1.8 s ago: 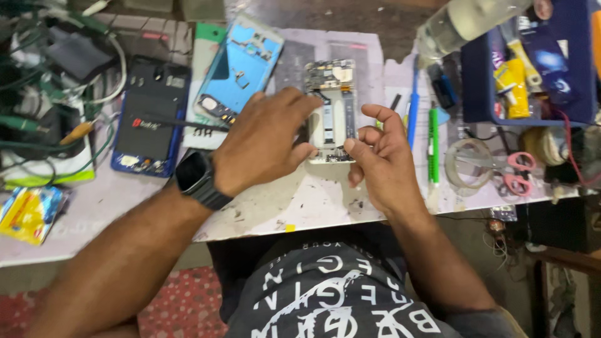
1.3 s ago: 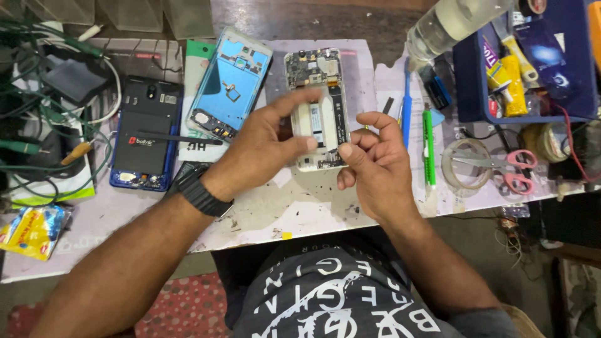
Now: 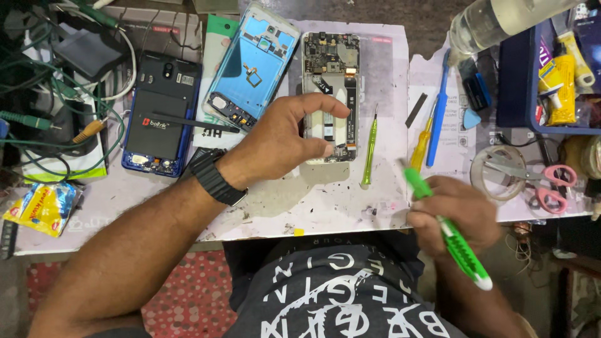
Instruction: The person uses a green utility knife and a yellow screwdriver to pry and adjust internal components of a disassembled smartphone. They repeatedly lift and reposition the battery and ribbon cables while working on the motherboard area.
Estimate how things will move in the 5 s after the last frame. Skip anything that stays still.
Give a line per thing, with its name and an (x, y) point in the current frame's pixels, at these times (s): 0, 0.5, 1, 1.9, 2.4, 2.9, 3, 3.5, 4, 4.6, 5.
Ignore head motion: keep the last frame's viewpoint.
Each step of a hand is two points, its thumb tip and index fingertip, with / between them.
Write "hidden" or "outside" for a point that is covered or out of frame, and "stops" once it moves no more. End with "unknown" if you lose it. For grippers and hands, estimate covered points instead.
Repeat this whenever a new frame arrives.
green utility knife: (446, 226) (384, 222) (375, 219) (380, 218) (382, 218) (376, 219) (376, 219) (380, 224) (365, 223) (357, 221) (359, 221)
right hand: (409, 207)/(418, 197) (361, 206)/(366, 197) (360, 201)/(359, 198) (363, 198)/(367, 194) (364, 198)/(369, 193) (362, 194)/(363, 194) (361, 195)/(363, 194) (361, 198)/(363, 197) (350, 203)/(356, 201) (347, 207)/(344, 200) (347, 205)/(345, 200)

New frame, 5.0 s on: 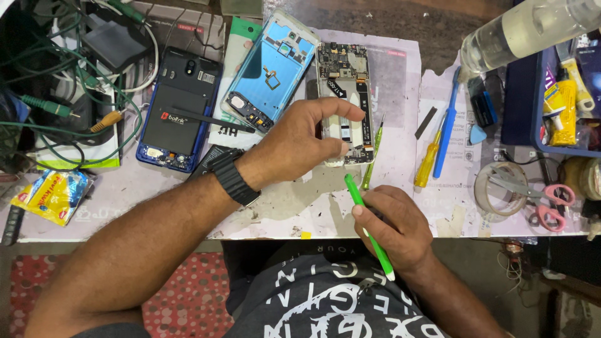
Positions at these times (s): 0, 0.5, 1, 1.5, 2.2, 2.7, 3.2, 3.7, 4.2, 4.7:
white disassembled smartphone with exposed circuit board: (346, 104) (345, 102) (342, 98) (337, 100) (338, 99) (353, 104) (365, 110) (369, 110) (367, 109) (358, 105)
green utility knife: (369, 225) (368, 224) (365, 220) (364, 218) (377, 221) (436, 225) (458, 212) (455, 213) (447, 224) (428, 227)
left hand: (342, 148)/(362, 119) (342, 148)/(360, 119) (347, 147)/(359, 115) (349, 145)/(357, 113) (346, 144)/(356, 115) (349, 159)/(365, 132) (346, 165)/(381, 111) (344, 166)/(383, 111) (344, 164)/(382, 111) (347, 162)/(378, 102)
right hand: (356, 210)/(356, 204) (356, 210)/(356, 203) (356, 211)/(353, 200) (354, 211)/(352, 198) (364, 203)/(365, 198) (411, 210)/(424, 196) (439, 208)/(443, 192) (438, 209)/(443, 194) (428, 209)/(439, 196) (410, 204)/(420, 196)

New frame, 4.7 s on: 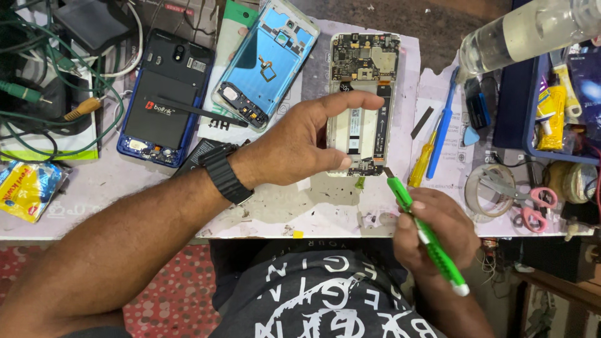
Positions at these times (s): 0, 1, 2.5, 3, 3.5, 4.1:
white disassembled smartphone with exposed circuit board: (362, 104) (361, 106) (353, 84) (334, 91) (337, 89) (326, 79)
green utility knife: (426, 234) (447, 219) (418, 155) (408, 152) (410, 151) (407, 143)
left hand: (347, 164)/(384, 103) (346, 163)/(373, 129) (346, 157)/(340, 135) (341, 153)/(332, 132) (342, 154)/(329, 135) (339, 139)/(328, 127)
right hand: (408, 209)/(421, 202) (424, 201)/(439, 188) (371, 151)/(411, 133) (364, 150)/(401, 131) (362, 151)/(401, 129) (363, 145)/(401, 123)

